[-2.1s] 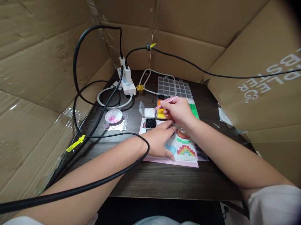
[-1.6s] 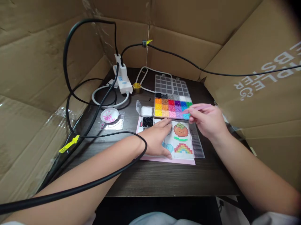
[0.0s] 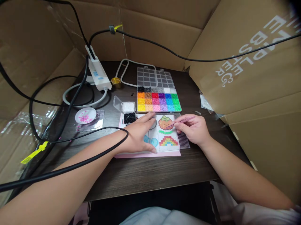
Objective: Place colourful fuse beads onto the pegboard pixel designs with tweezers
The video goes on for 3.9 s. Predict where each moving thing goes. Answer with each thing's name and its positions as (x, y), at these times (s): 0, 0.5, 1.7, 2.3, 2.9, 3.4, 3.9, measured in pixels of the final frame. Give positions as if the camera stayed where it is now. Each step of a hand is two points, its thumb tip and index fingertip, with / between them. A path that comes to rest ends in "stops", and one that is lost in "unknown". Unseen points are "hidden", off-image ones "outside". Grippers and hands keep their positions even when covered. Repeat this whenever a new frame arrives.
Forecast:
pink tweezers: (180, 121) (188, 118) (187, 123) stops
right hand: (173, 124)/(173, 125) (178, 119)/(182, 119) (178, 123)/(180, 125) stops

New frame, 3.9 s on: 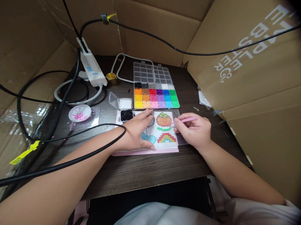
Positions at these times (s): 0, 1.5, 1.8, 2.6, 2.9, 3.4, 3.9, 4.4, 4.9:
pink tweezers: (185, 120) (184, 121) (183, 121) (187, 119) (186, 119) (185, 119) (185, 119) (186, 119) (166, 81)
right hand: (176, 120)/(177, 122) (174, 121)/(176, 123) (174, 122)/(175, 123) (177, 120)/(178, 122) (176, 120)/(178, 122) (176, 119)/(178, 122) (176, 119)/(178, 122) (176, 119)/(179, 121) (158, 82)/(161, 85)

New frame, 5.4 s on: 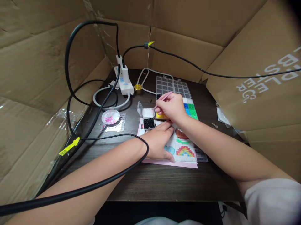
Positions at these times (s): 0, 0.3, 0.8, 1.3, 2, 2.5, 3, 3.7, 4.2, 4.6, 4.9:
pink tweezers: (162, 100) (163, 100) (200, 111) (207, 137) (208, 135) (211, 138) (210, 138) stops
right hand: (157, 103)/(160, 101) (157, 103)/(160, 103) (191, 110)/(191, 111) (201, 134)/(198, 137) (201, 132)/(199, 134) (203, 135)/(201, 135) (201, 136)/(200, 136) stops

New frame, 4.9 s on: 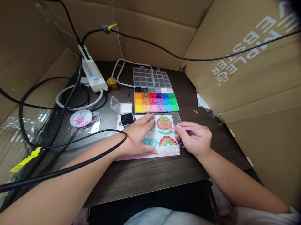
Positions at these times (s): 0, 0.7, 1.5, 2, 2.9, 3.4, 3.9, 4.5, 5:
pink tweezers: (186, 128) (188, 128) (138, 95) (140, 95) (185, 122) (184, 122) (184, 122) (190, 122) (190, 128)
right hand: (177, 127)/(177, 126) (178, 127)/(178, 126) (134, 97)/(133, 98) (132, 96)/(135, 99) (181, 122)/(178, 123) (177, 122)/(175, 127) (178, 122)/(175, 127) (179, 121)/(182, 122) (177, 126)/(179, 127)

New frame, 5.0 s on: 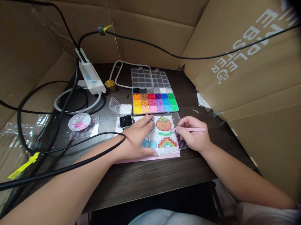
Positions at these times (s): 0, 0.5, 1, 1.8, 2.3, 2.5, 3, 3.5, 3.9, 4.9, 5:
pink tweezers: (190, 129) (189, 131) (188, 132) (188, 133) (190, 132) (192, 122) (145, 96) (141, 96) (139, 97) (188, 131) (189, 132)
right hand: (177, 127)/(179, 128) (177, 128)/(174, 131) (176, 129)/(173, 131) (177, 130)/(173, 132) (178, 128)/(175, 131) (179, 119)/(178, 119) (137, 100)/(135, 98) (133, 103)/(131, 102) (131, 105)/(133, 105) (177, 131)/(177, 127) (179, 132)/(177, 128)

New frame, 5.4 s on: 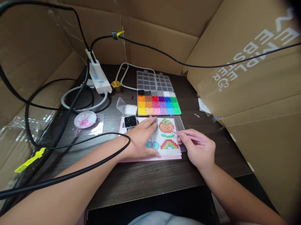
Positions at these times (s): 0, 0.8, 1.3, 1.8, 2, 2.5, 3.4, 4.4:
pink tweezers: (191, 137) (189, 137) (189, 137) (194, 132) (189, 117) (146, 100) (188, 137) (187, 137)
right hand: (180, 134)/(178, 134) (178, 133)/(177, 134) (177, 133)/(177, 133) (183, 128)/(183, 128) (177, 114)/(176, 114) (136, 98)/(138, 102) (178, 133)/(180, 132) (175, 134)/(177, 133)

